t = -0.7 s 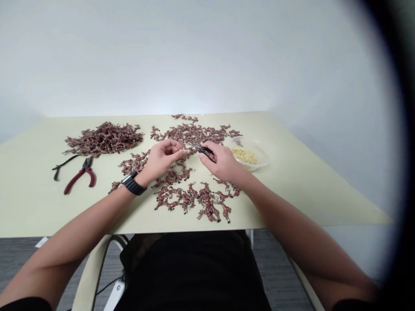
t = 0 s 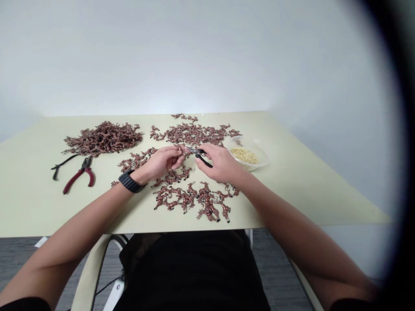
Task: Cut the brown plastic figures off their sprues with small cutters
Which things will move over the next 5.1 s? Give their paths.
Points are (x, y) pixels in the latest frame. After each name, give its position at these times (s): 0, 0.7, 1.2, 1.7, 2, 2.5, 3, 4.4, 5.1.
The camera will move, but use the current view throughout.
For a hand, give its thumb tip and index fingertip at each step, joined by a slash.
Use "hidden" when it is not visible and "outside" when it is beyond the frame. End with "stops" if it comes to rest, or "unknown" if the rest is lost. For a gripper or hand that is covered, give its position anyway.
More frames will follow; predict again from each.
left hand: (183, 153)/(183, 157) (183, 156)/(171, 163) (180, 149)/(174, 161) (185, 151)/(188, 140) (184, 154)/(184, 138) (186, 152)/(186, 141) (179, 148)/(179, 152) (178, 150)/(186, 150) (178, 150)/(184, 150)
right hand: (198, 160)/(198, 155) (195, 165)/(193, 159) (196, 162)/(195, 158) (192, 155)/(193, 161) (192, 152)/(192, 163) (195, 155)/(197, 158) (195, 158)/(194, 154) (197, 160)/(195, 158) (197, 161)/(195, 159)

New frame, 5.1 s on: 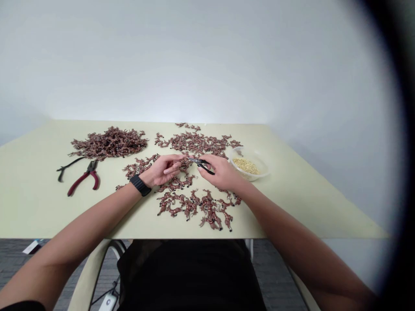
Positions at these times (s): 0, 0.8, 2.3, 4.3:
left hand: (182, 158)/(188, 157) (181, 165)/(188, 155) (185, 157)/(190, 158) (189, 160)/(189, 144)

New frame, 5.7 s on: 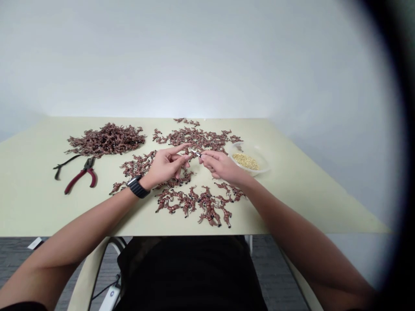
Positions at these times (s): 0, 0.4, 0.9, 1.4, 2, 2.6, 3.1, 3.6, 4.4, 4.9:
small black-handled pliers: (200, 155) (202, 156) (203, 156) (203, 159) (199, 169) (200, 168) (203, 169) stops
brown plastic deer figure: (187, 154) (187, 155) (187, 155) (167, 145) (110, 126) hidden hidden hidden hidden hidden
left hand: (191, 157)/(191, 144) (190, 155)/(190, 146) (190, 156)/(191, 146) (172, 143)/(170, 135) (116, 128)/(118, 124) (121, 131)/(119, 120) (167, 152)/(171, 152) (172, 160)/(174, 161) stops
right hand: (201, 156)/(202, 165) (200, 162)/(201, 162) (201, 160)/(203, 164) (201, 164)/(204, 162) (195, 174)/(198, 168) (192, 172)/(195, 160) (241, 156)/(241, 159) (239, 157)/(239, 158) (239, 150)/(240, 152) (239, 139)/(240, 141)

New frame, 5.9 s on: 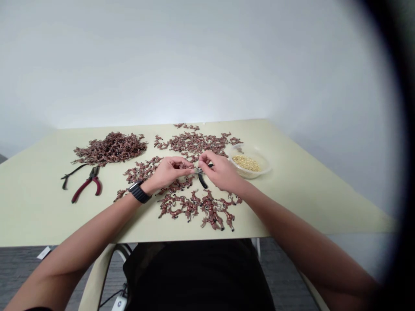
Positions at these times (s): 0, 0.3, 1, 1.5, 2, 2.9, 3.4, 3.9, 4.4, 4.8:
brown plastic deer figure: (187, 165) (187, 165) (190, 166) (190, 169) (189, 170) (189, 167) (182, 163) (183, 162) (185, 164) (195, 169)
tiny gold eye screw: (199, 162) (196, 166) (194, 164) (193, 168) (192, 169) (194, 168) (204, 166) (202, 166) (200, 165) (199, 164)
left hand: (195, 172)/(193, 169) (196, 171)/(190, 168) (195, 168)/(193, 175) (196, 174)/(193, 179) (195, 173)/(194, 177) (199, 172)/(193, 176) (187, 164)/(189, 156) (186, 163)/(189, 156) (190, 164)/(191, 169) (197, 168)/(200, 174)
right hand: (201, 163)/(200, 166) (198, 167)/(198, 171) (197, 166)/(197, 169) (195, 171)/(195, 173) (195, 172)/(195, 174) (196, 167)/(196, 165) (205, 167)/(206, 169) (211, 182)/(219, 185) (208, 176)/(215, 179) (202, 164)/(204, 168)

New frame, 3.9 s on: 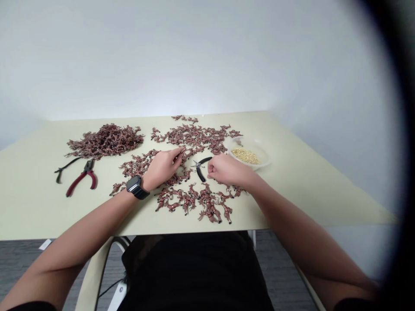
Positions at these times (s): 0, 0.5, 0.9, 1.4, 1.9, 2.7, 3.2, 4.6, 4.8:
brown plastic deer figure: (180, 155) (183, 157) (192, 162) stops
left hand: (183, 156)/(186, 150) (188, 158)/(188, 162) (195, 161)/(197, 167) (196, 161)/(197, 168) (196, 161)/(199, 166) (196, 161)/(198, 167) (196, 161)/(199, 169) (195, 165)/(196, 171) (195, 165)/(193, 174)
right hand: (209, 175)/(217, 179) (206, 170)/(213, 173) (200, 157)/(202, 162) (197, 157)/(199, 165) (198, 156)/(200, 163) (201, 156)/(200, 159) (199, 159)/(197, 164) stops

